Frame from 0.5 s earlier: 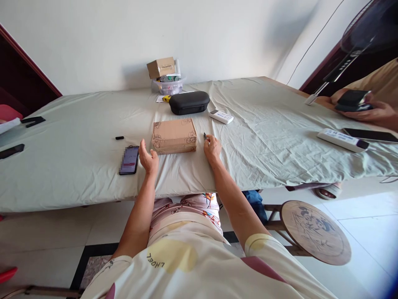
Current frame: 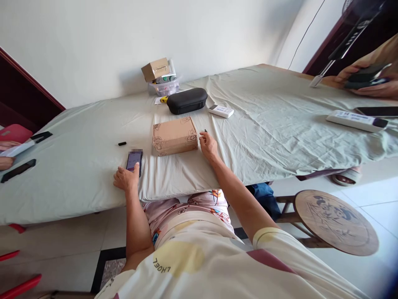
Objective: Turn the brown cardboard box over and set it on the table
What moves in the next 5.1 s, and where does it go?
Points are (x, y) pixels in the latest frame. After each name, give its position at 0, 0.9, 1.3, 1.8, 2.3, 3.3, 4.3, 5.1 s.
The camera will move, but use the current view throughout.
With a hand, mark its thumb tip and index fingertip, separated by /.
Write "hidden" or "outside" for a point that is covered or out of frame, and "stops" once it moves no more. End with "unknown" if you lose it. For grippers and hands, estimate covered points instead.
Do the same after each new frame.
smartphone with lit screen: (134, 163) (134, 154) (169, 151) (179, 152) (185, 152) (129, 162) (130, 169) (130, 169)
left hand: (136, 164)/(121, 167) (142, 162)/(128, 162) (179, 160)/(164, 154) (190, 161)/(171, 156) (194, 161)/(174, 155) (137, 170)/(122, 169) (163, 140)/(147, 137) (163, 145)/(156, 140)
right hand: (201, 138)/(198, 134) (199, 146)/(195, 139) (197, 141)/(196, 143) (190, 175)/(185, 170) (190, 176)/(186, 172) (187, 170)/(179, 165) (198, 128)/(196, 124) (191, 142)/(195, 127)

